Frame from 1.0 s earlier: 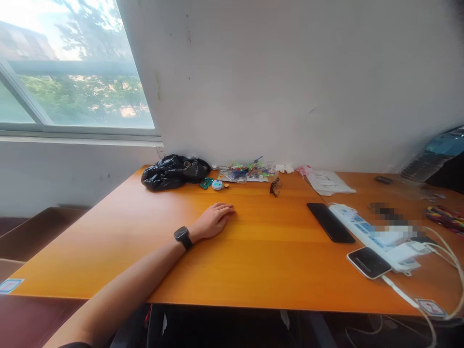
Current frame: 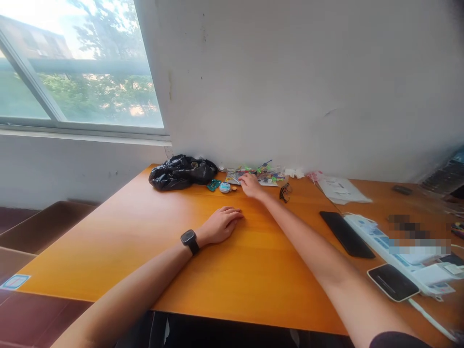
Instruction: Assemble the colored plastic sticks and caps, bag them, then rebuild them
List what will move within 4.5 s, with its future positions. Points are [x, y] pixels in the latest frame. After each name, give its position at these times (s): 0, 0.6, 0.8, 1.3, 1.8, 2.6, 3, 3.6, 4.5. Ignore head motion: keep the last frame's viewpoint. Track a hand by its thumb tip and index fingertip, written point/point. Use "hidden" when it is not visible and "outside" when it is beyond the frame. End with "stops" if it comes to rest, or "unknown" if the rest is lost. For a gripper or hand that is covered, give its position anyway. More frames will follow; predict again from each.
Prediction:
clear plastic bag: [236, 177] [237, 176] [237, 172] [235, 194] [243, 209] [257, 209] [224, 151] [241, 176] [239, 179]
green plastic stick: hidden hidden hidden hidden [230, 196] [243, 215] [239, 220] [239, 220] [253, 209]
green plastic cap: hidden hidden hidden hidden [229, 203] [240, 218] [242, 221] [242, 221] [254, 211]
red plastic cap: hidden hidden hidden hidden [231, 212] [238, 225] [243, 231] stops
blue plastic stick: hidden hidden hidden [237, 198] [242, 219] [269, 241] stops
blue plastic cap: hidden hidden hidden [236, 202] [238, 218] [266, 240] stops
black plastic cap: hidden hidden hidden hidden [240, 205] [257, 234] [257, 234] hidden hidden
left hand: [237, 221]/[246, 218] [237, 220]/[246, 218] [237, 220]/[246, 218] [235, 202]/[238, 209] unknown
right hand: [242, 181]/[238, 181] [230, 177]/[231, 182] [235, 171]/[233, 172] [250, 185]/[252, 178] [260, 213]/[269, 218] [263, 204]/[250, 211] [256, 211]/[246, 214] [243, 240]/[235, 224] [256, 214]/[254, 216]

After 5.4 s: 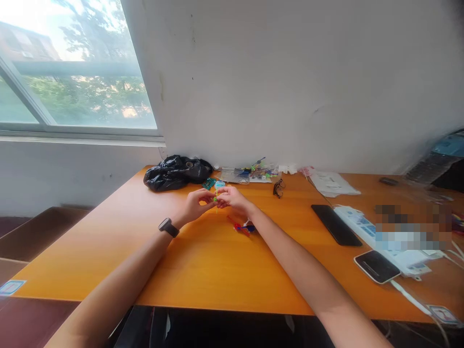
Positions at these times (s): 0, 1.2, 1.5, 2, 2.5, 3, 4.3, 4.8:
green plastic stick: [218, 196] [235, 202] stops
red plastic stick: [235, 224] [237, 223] [226, 201] [218, 195] [221, 205] [233, 210] stops
red plastic cap: [238, 227] [237, 224] [225, 199] [216, 196] [216, 197] [213, 212] [211, 209] [211, 209]
blue plastic stick: [255, 229] [255, 229] [255, 229] [255, 229] [255, 229] [255, 229] [220, 195] [219, 197]
blue plastic cap: [254, 229] [254, 229] [254, 229] [254, 229] [254, 229] [254, 229] [219, 195] [217, 196]
left hand: [219, 202]/[217, 199] [217, 204]/[214, 202] [218, 200]/[215, 194] [219, 199]/[217, 192] [220, 203]/[217, 202] [217, 216]/[217, 213] [219, 195]/[217, 193] [221, 203]/[218, 201]
right hand: [216, 200]/[216, 196] [236, 227]/[239, 225] [218, 194]/[223, 198] [216, 199]/[214, 197] [217, 201]/[217, 198] [233, 205]/[232, 199] [216, 191]/[219, 190] [217, 200]/[218, 198]

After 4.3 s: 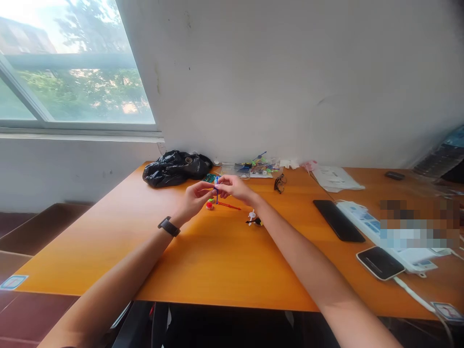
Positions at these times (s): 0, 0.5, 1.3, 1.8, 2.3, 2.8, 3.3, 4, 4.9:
blue plastic stick: [217, 190] [217, 193] [222, 198] [225, 200] stops
blue plastic cap: [216, 190] [216, 192] [216, 193] [210, 214] [200, 219] [198, 220] [211, 218] hidden hidden
white plastic stick: [252, 217] [252, 217] [252, 217] [252, 217] [252, 217] [252, 217] [253, 213] [241, 192] [223, 193]
white plastic cap: [252, 215] [252, 215] [252, 215] [252, 215] [252, 215] [252, 215] [253, 215] [240, 189] [220, 197]
left hand: [217, 191]/[216, 188] [220, 199]/[217, 196] [220, 201]/[217, 198] [214, 219]/[212, 215] [211, 204]/[210, 198] [199, 233]/[202, 225] [214, 223]/[212, 216] [218, 209]/[215, 208] [223, 202]/[223, 201]
right hand: [215, 187]/[218, 186] [216, 196]/[217, 194] [216, 198]/[216, 196] [224, 201]/[228, 188] [228, 204]/[223, 201] [236, 201]/[234, 198] [258, 220]/[252, 214] [239, 195]/[239, 192] [224, 194]/[226, 195]

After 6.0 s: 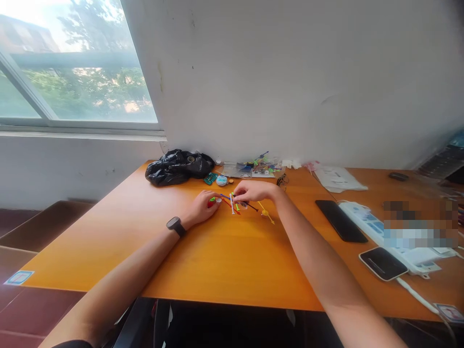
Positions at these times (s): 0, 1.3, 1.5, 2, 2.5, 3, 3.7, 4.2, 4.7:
black plastic stick: [248, 204] [223, 194] [226, 200] [226, 209] [226, 209] [226, 209] [226, 209] [226, 209] hidden
black plastic cap: [244, 203] [219, 195] [221, 210] [217, 204] stops
yellow plastic stick: [267, 213] hidden hidden [267, 212] [235, 188] [221, 188] [226, 198] stops
yellow plastic cap: [265, 213] hidden hidden [266, 212] [236, 192] [218, 192] [218, 213] [216, 210] [215, 206]
left hand: [220, 202]/[223, 199] [222, 201]/[221, 198] [224, 213]/[221, 211] [221, 208]/[222, 200] [220, 198]/[219, 188] [219, 196]/[217, 197] [221, 216]/[224, 201] [225, 213]/[227, 201] [224, 212]/[227, 198]
right hand: [233, 205]/[240, 206] [225, 191]/[222, 192] [230, 195]/[229, 194] [261, 217]/[266, 208] [238, 201]/[239, 196] [218, 193]/[219, 192] [224, 196]/[226, 191] [225, 201]/[226, 193] [219, 214]/[220, 196]

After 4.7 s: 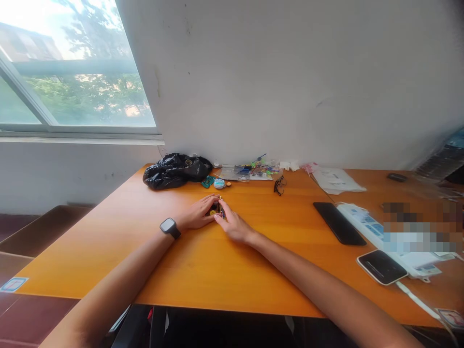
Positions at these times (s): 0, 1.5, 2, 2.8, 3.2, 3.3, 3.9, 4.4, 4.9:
left hand: [221, 215]/[224, 201] [219, 203]/[221, 199] [216, 214]/[219, 196] [220, 214]/[219, 207] [222, 218]/[221, 214] [222, 218]/[222, 214] [221, 217]/[225, 206] [216, 216]/[224, 208] [218, 215]/[225, 211]
right hand: [216, 217]/[217, 199] [214, 216]/[222, 197] [218, 223]/[222, 205] [221, 222]/[223, 199] [220, 221]/[223, 201] [220, 221]/[223, 200] [221, 220]/[221, 201] [222, 218]/[219, 211] [222, 217]/[222, 214]

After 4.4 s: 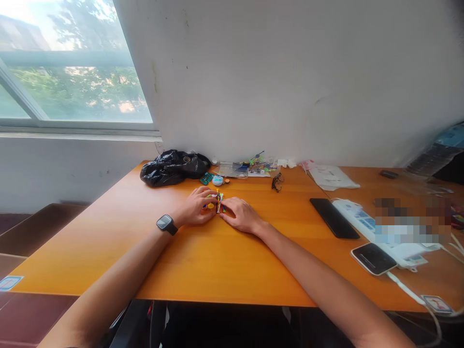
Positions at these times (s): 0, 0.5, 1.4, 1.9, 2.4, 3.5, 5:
clear bag of colored sticks: [260, 167] [260, 167] [260, 167] [260, 167] hidden [260, 167] [246, 188]
left hand: [215, 212]/[223, 205] [217, 212]/[224, 207] [218, 209]/[221, 204] [226, 218]/[231, 202] [225, 215]/[229, 198] [221, 200]/[226, 188] [254, 169]/[245, 175]
right hand: [221, 215]/[218, 207] [221, 213]/[221, 211] [221, 213]/[220, 210] [240, 191]/[241, 190] unknown

